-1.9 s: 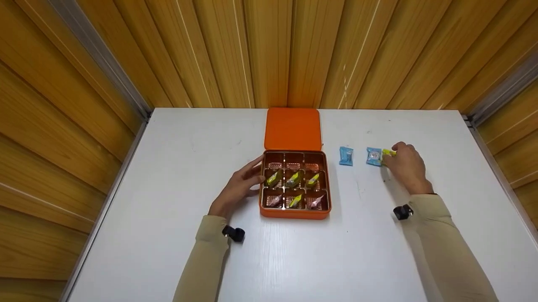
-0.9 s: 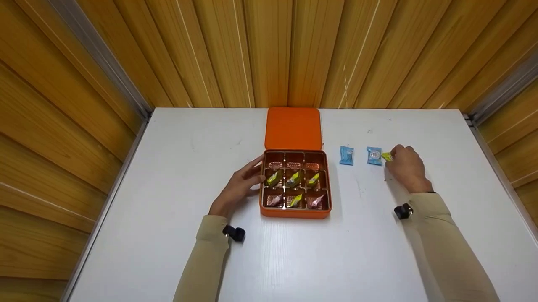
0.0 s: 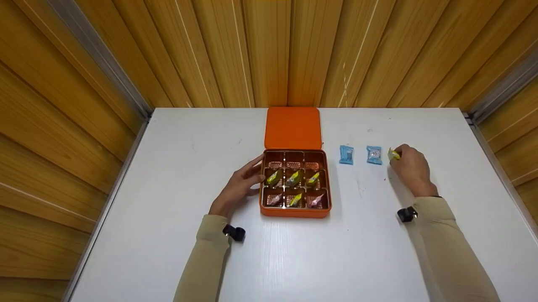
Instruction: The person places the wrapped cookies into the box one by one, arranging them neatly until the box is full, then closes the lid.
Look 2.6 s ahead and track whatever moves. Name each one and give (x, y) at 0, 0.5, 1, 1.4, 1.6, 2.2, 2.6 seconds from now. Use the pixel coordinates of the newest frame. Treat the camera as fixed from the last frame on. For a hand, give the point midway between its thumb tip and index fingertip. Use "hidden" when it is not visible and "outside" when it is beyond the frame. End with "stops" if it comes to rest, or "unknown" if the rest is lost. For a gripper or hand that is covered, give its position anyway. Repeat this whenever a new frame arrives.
yellow-green wrapped cookie: (394, 154) (393, 153) (390, 151) (384, 149) (379, 148) (361, 144) (348, 142)
right hand: (400, 158) (400, 157) (397, 153) (391, 153) (385, 152) (368, 147) (354, 146)

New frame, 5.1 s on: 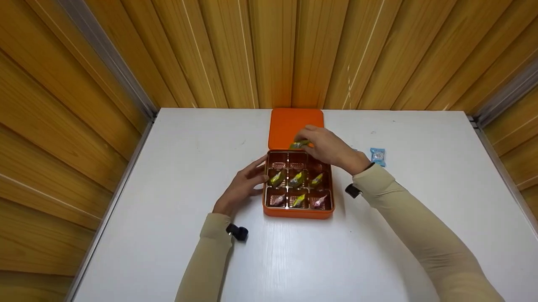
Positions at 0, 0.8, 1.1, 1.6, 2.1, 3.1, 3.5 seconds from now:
yellow-green wrapped cookie: (300, 143) (282, 153) (278, 156) (278, 159) (278, 160) stops
right hand: (303, 150) (284, 156) (280, 158) (280, 161) (280, 163) (290, 156) (301, 149)

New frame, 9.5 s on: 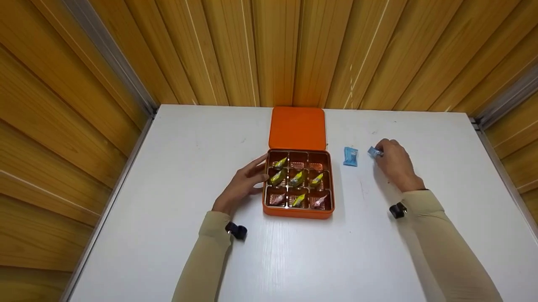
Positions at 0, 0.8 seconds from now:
blue wrapped cookie: (375, 152) (359, 142)
right hand: (382, 155) (365, 147)

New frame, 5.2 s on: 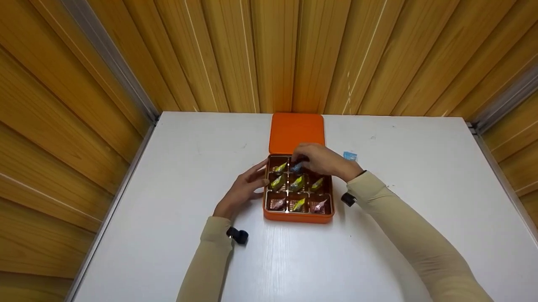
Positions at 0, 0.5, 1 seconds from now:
right hand: (300, 166) (308, 163) (328, 154)

